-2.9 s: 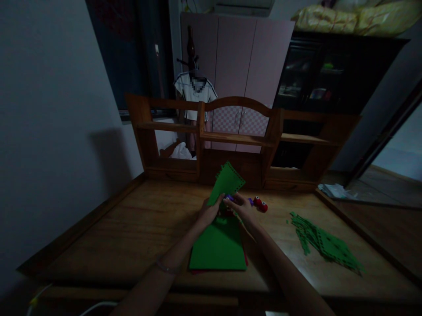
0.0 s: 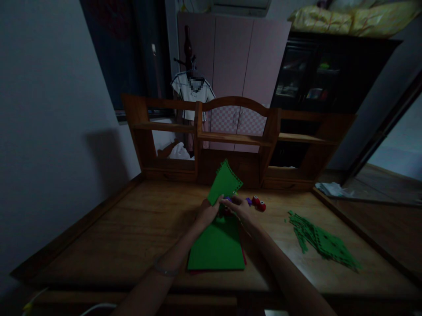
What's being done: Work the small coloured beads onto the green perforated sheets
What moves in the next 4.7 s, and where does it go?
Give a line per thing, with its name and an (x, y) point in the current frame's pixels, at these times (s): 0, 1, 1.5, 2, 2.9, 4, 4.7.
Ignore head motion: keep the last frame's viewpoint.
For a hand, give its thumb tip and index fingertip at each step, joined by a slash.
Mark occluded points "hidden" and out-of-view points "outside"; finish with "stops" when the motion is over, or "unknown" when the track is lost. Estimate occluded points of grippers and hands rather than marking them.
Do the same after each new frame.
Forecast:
green sheet with perforated edges: (224, 183) (220, 180) (224, 182) (229, 184) (231, 184) (232, 185) (234, 191)

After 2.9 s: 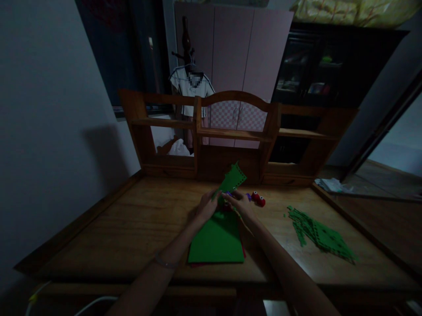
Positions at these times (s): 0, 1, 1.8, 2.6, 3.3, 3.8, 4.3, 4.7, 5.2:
green sheet with perforated edges: (231, 180) (232, 181) (233, 186) (222, 176) stops
small purple craft punch: (228, 195) (228, 195) (230, 194) (233, 194) (239, 193) (239, 194) (239, 193) (239, 193) (246, 190)
left hand: (221, 192)/(222, 191) (221, 194)/(225, 192) (224, 197)/(228, 197) (217, 190)/(220, 196) (218, 190)/(219, 200) (219, 191)/(219, 203) unknown

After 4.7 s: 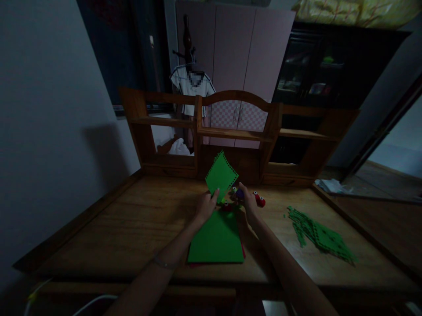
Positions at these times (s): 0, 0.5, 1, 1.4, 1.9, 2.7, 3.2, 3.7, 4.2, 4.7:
green sheet with perforated edges: (221, 176) (221, 176) (221, 176) (221, 177) (217, 175) (219, 174) (211, 176) (215, 178) (222, 183) (216, 181)
small purple craft punch: (239, 193) (246, 190) (243, 191) (252, 190) (264, 183) (261, 198) (259, 209) stops
right hand: (242, 186)/(235, 193) (252, 182)/(244, 189) (247, 184)/(243, 192) (258, 183)/(248, 188) (271, 177)/(263, 182) (257, 206)/(258, 208) (267, 203)/(268, 201) (263, 201)/(263, 200) stops

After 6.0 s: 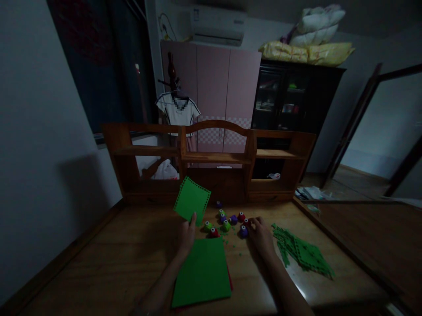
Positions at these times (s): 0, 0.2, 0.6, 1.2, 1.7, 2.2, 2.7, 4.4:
green sheet with perforated edges: (192, 201) (194, 200) (193, 196) (190, 195) (197, 194) (196, 201) (204, 201) (204, 200)
small red craft punch: (247, 224) (248, 223) (234, 205) (223, 208) (219, 211) (224, 209) (221, 212) (220, 211)
left hand: (196, 215)/(195, 230) (198, 215)/(196, 230) (200, 208)/(198, 223) (201, 207)/(202, 222) (204, 209)/(205, 223) (211, 213)/(209, 227) (211, 214)/(207, 233) (210, 225)/(208, 214)
right hand: (250, 226)/(248, 222) (250, 224)/(249, 222) (233, 208)/(233, 204) (222, 211)/(223, 207) (220, 215)/(218, 212) (222, 213)/(223, 208) (221, 216)/(221, 211) (221, 217)/(220, 210)

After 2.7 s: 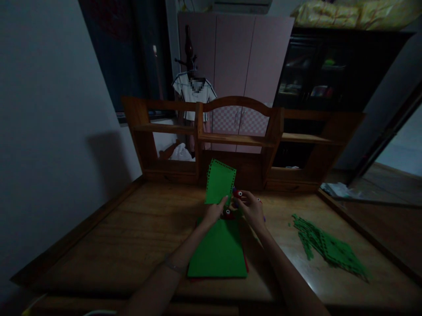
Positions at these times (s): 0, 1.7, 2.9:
left hand: (227, 196)/(223, 214) (225, 207)/(223, 197) unknown

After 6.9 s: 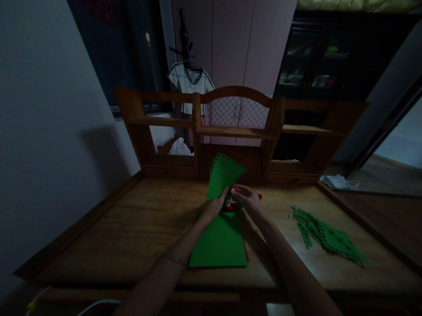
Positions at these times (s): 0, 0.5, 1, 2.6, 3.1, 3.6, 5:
right hand: (235, 193)/(235, 187) (233, 195)/(231, 194) stops

